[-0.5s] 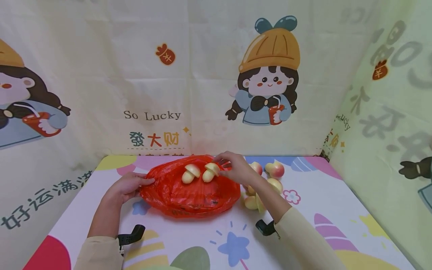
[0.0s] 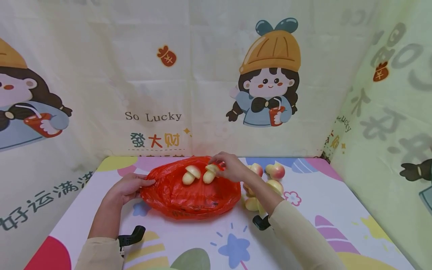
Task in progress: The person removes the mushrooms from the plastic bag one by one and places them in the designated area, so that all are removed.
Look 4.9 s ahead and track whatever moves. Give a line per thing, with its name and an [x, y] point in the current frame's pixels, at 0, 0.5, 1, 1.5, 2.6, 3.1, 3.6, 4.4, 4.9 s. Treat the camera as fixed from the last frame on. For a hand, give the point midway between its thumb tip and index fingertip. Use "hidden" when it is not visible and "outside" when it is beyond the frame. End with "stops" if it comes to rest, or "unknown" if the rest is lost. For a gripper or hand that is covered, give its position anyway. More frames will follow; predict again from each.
cream toy mushroom: [211, 173] [211, 173] [211, 173] [211, 173] [216, 171] [223, 169] [234, 169] [262, 168] [275, 171]
right hand: [211, 170] [210, 173] [209, 174] [210, 173] [216, 171] [224, 169] [236, 169] [265, 168] [277, 171]

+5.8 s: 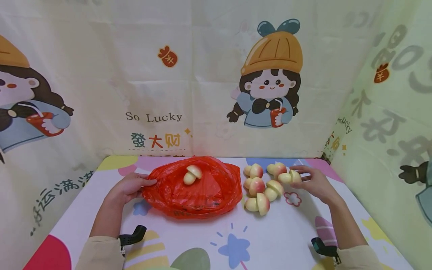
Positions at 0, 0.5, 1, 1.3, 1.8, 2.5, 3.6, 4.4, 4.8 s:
right hand: [291, 178] [289, 183] [289, 183] [288, 177] [285, 165] [266, 162] [218, 163] [200, 166] [193, 170]

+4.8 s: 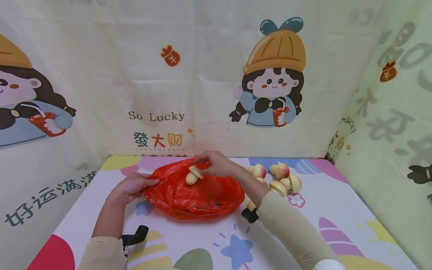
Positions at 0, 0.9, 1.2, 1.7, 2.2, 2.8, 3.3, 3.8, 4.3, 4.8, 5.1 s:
cream toy mushroom: [194, 175] [194, 175] [194, 176] [196, 177] [198, 178] [202, 179] [211, 180] [222, 183] [235, 184] [253, 188] [262, 190]
right hand: [195, 170] [192, 175] [192, 174] [194, 176] [197, 178] [202, 179] [211, 181] [223, 183] [237, 185] [256, 188] [265, 191]

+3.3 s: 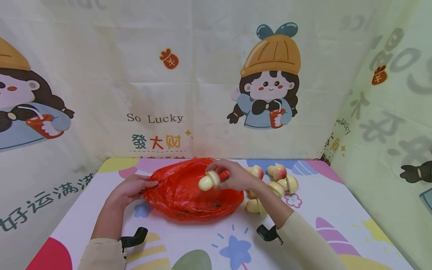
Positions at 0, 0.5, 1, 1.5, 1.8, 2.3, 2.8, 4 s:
cream toy mushroom: [209, 181] [220, 183] [233, 185] [251, 188] [259, 190] [275, 192] [282, 200] [283, 205]
right hand: [209, 181] [221, 183] [235, 185] [253, 188] [263, 191] [279, 193] [285, 201] [286, 207]

